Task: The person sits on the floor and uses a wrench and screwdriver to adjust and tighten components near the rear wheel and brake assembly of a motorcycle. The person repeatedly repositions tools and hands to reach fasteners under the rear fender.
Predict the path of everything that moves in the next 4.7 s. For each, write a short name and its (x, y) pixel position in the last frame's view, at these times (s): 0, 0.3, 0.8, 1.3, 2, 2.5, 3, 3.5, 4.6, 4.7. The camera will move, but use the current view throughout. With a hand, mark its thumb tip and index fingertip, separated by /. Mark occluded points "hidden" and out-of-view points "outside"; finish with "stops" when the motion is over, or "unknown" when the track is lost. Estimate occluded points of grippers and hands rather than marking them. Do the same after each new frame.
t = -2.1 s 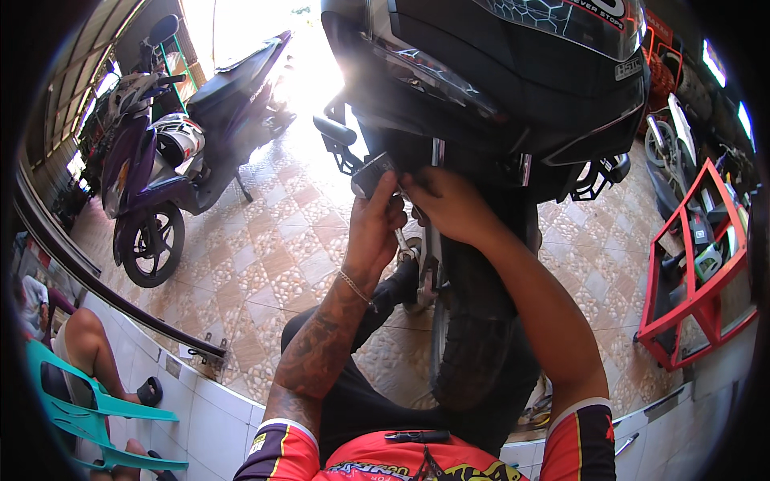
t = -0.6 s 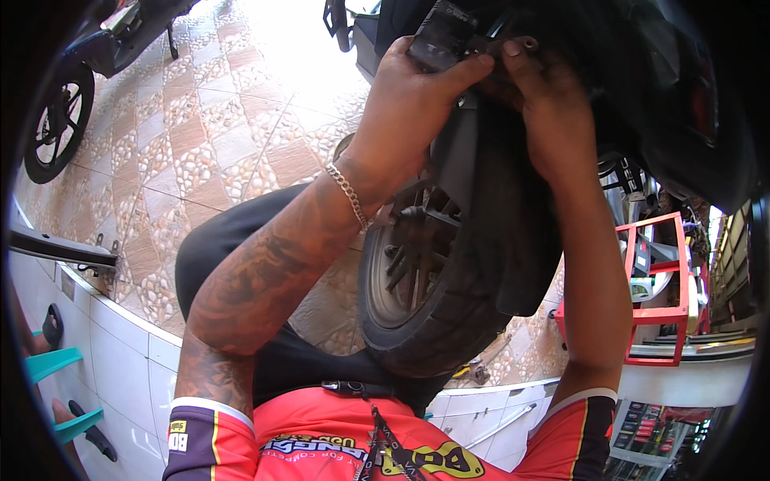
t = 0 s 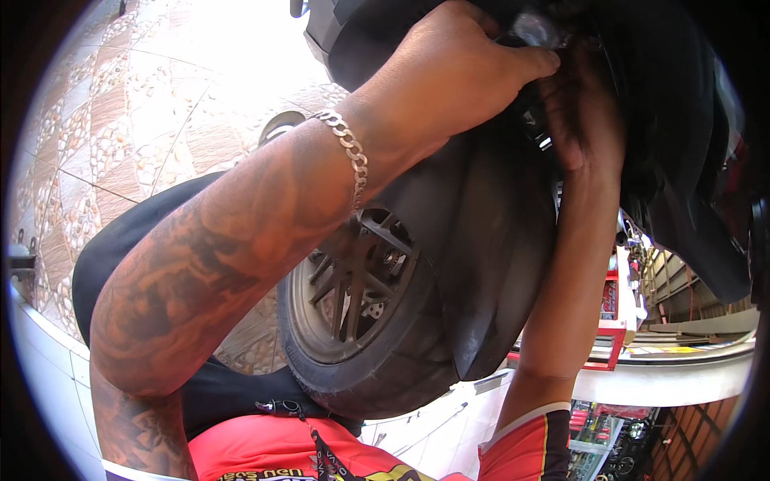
small black auxiliary light with metal bracket: (533, 29) (545, 35) (551, 34) (545, 34) (542, 36) (528, 37) (528, 42) (506, 50) (501, 59) (500, 59)
left hand: (563, 44)/(539, 74) (565, 50)/(527, 77) (573, 53)/(543, 67) (573, 57)/(545, 46) (473, 26)/outside (295, 53)/(274, 29) (222, 105)/(209, 90) (206, 140)/(193, 123) (207, 166)/(203, 144) (204, 168)/(202, 147)
right hand: (582, 48)/(566, 35) (584, 54)/(574, 43) (584, 62)/(576, 49) (575, 59)/(566, 45) (574, 57)/(571, 38) (573, 62)/(566, 43) (572, 56)/(560, 42) (572, 61)/(557, 48) (559, 67)/(555, 51) (560, 70)/(557, 54)

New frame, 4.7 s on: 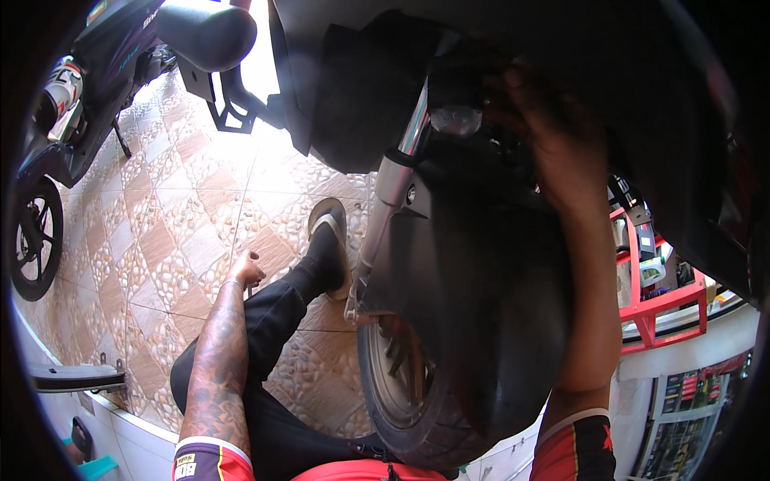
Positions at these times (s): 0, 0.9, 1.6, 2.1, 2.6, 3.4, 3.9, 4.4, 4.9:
small black auxiliary light with metal bracket: (456, 114) (422, 126) (420, 128) hidden hidden hidden hidden hidden (370, 198)
left hand: (265, 277)/(257, 258) (271, 264)/(246, 246) (280, 271)/(247, 244) (281, 270)/(246, 243) (283, 271)/(246, 241) (285, 273)/(245, 240) (285, 274)/(248, 242) (288, 268)/(244, 241) (290, 216)/(310, 188)
right hand: (516, 93)/(508, 70) (496, 105)/(487, 89) (496, 118)/(485, 100) unknown

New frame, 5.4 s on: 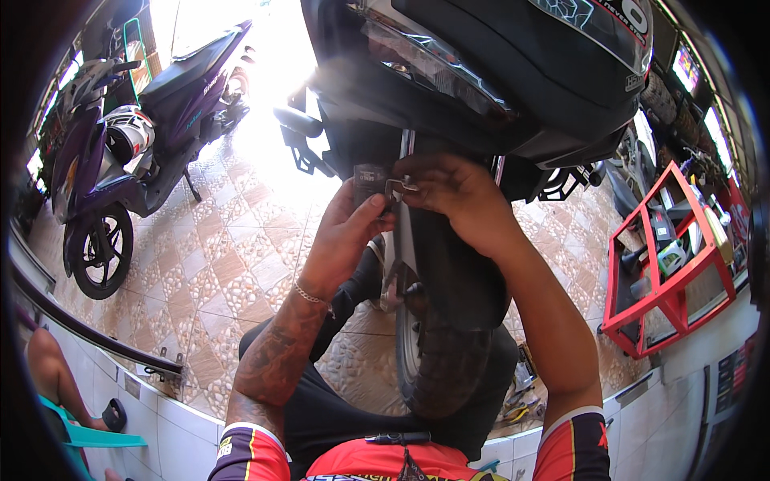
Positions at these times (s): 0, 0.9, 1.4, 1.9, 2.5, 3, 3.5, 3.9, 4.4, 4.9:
small black auxiliary light with metal bracket: (371, 186) (370, 187) (378, 190) (382, 187) stops
left hand: (378, 196)/(382, 181) (380, 198)/(379, 179) (390, 201)/(381, 184) (395, 199)/(386, 184) stops
right hand: (415, 183)/(405, 166) (406, 188)/(403, 168) (411, 189)/(408, 174) (417, 184)/(417, 170) (415, 190)/(413, 174) (423, 186)/(418, 173) (419, 186)/(417, 172) (420, 182)/(417, 169) (425, 181)/(419, 175) (418, 188)/(411, 176)

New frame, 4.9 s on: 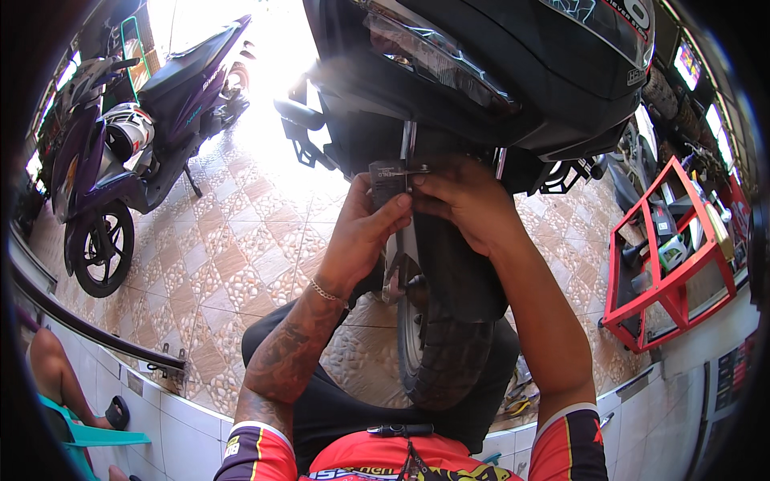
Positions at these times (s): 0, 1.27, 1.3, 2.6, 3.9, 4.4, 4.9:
small black auxiliary light with metal bracket: (389, 182) (347, 179) (347, 179) (356, 180) (362, 181) stops
left hand: (401, 196)/(390, 178) (376, 193)/(360, 166) (377, 194)/(361, 166) (385, 195)/(370, 167) (390, 196)/(376, 172) stops
right hand: (421, 179)/(414, 168) (388, 177)/(389, 183) (387, 177)/(388, 183) (392, 180)/(391, 172) (401, 179)/(403, 175) stops

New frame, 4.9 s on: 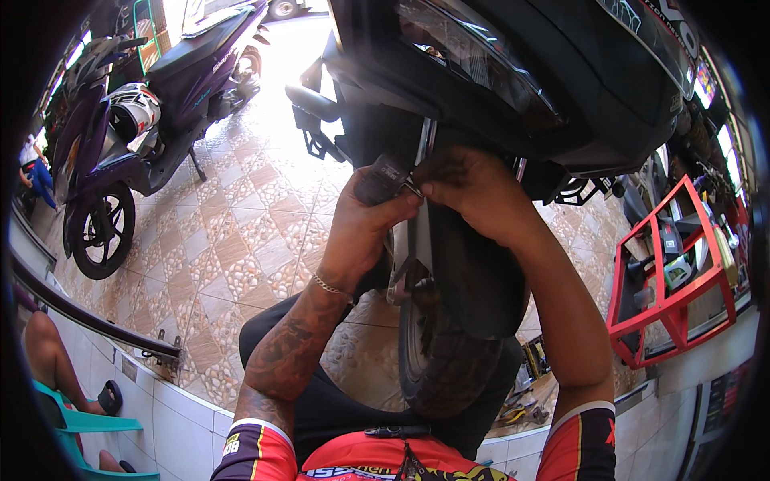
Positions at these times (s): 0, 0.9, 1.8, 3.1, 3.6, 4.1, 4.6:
right hand: (420, 185)/(421, 175) (424, 182)/(430, 177) (430, 181)/(428, 170) (428, 177)/(427, 172) (430, 180)/(432, 171) (430, 177)/(432, 161) (437, 180)/(439, 168)

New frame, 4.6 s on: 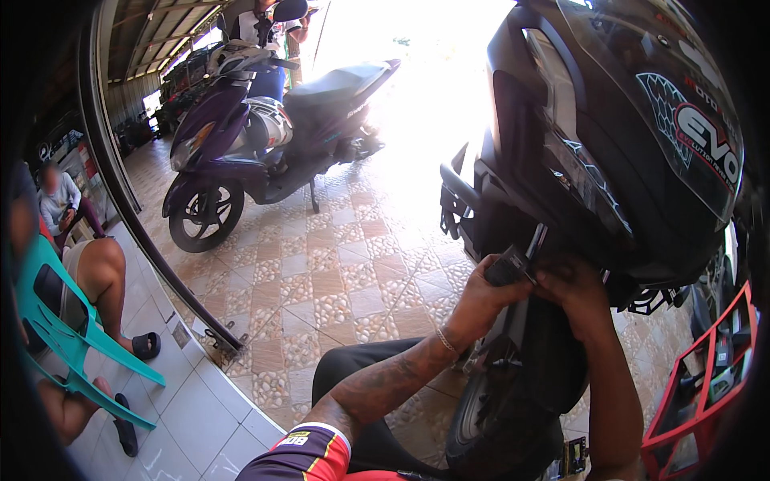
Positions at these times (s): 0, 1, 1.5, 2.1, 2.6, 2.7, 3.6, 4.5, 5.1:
small black auxiliary light with metal bracket: (508, 267) (509, 268) (511, 268) (512, 269) (512, 270) (512, 270) (511, 267) (513, 269) (487, 255)
small metal hex key: hidden hidden hidden hidden hidden hidden (535, 276) (538, 278) (613, 421)
left hand: (527, 286)/(515, 265) (528, 290)/(517, 265) (529, 289)/(518, 266) (531, 290)/(521, 266) (532, 292)/(521, 266) (532, 291)/(520, 266) (532, 288)/(521, 271) (534, 289)/(523, 272) (496, 271)/(502, 265)
right hand: (542, 275)/(544, 265) (543, 277)/(544, 267) (545, 274)/(543, 268) (549, 275)/(545, 268) (549, 277)/(546, 270) (547, 277)/(545, 269) (546, 276)/(544, 268) (552, 273)/(550, 266) (614, 432)/(614, 428)

